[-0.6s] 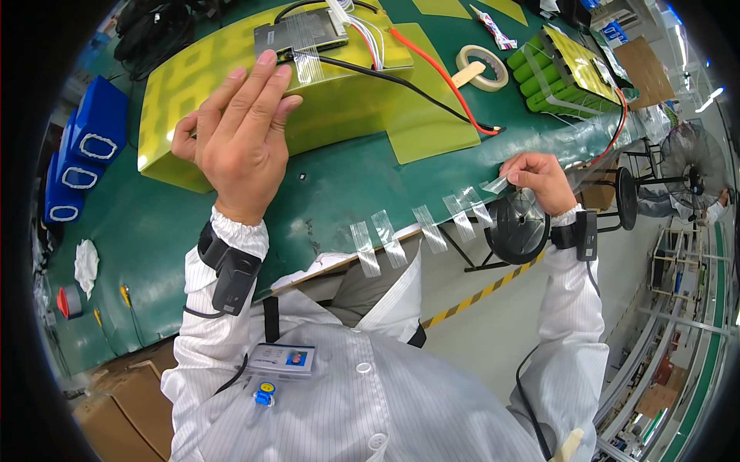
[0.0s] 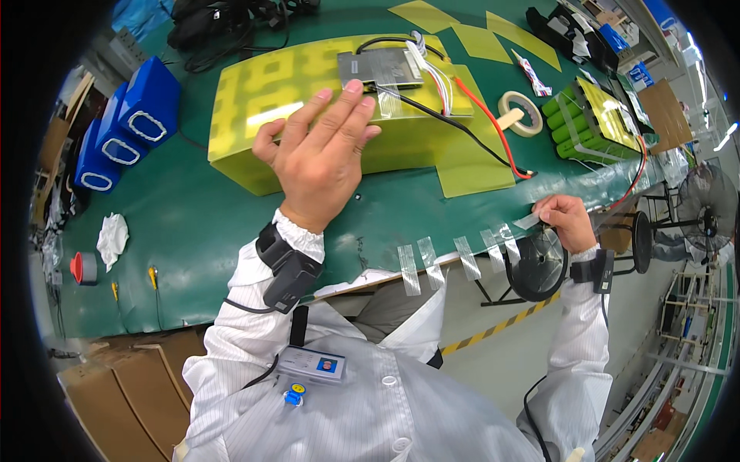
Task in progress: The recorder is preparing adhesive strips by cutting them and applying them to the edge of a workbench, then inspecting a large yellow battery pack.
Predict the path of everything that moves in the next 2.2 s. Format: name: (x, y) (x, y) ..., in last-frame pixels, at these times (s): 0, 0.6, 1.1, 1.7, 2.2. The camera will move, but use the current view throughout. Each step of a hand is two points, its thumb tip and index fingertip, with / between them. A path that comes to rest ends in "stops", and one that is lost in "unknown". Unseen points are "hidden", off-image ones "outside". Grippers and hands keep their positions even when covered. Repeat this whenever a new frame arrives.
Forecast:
clear adhesive tape strip: (527, 221) (527, 220) (549, 200) hidden hidden
thick black battery cable: (451, 121) (451, 121) (451, 121) (451, 121) (464, 88)
thick red battery cable: (495, 122) (495, 122) (495, 122) (495, 122) (516, 69)
right hand: (542, 215)/(542, 216) (543, 212)/(546, 214) (561, 198)/(561, 199) (499, 197)/(480, 188) (539, 98)/(498, 91)

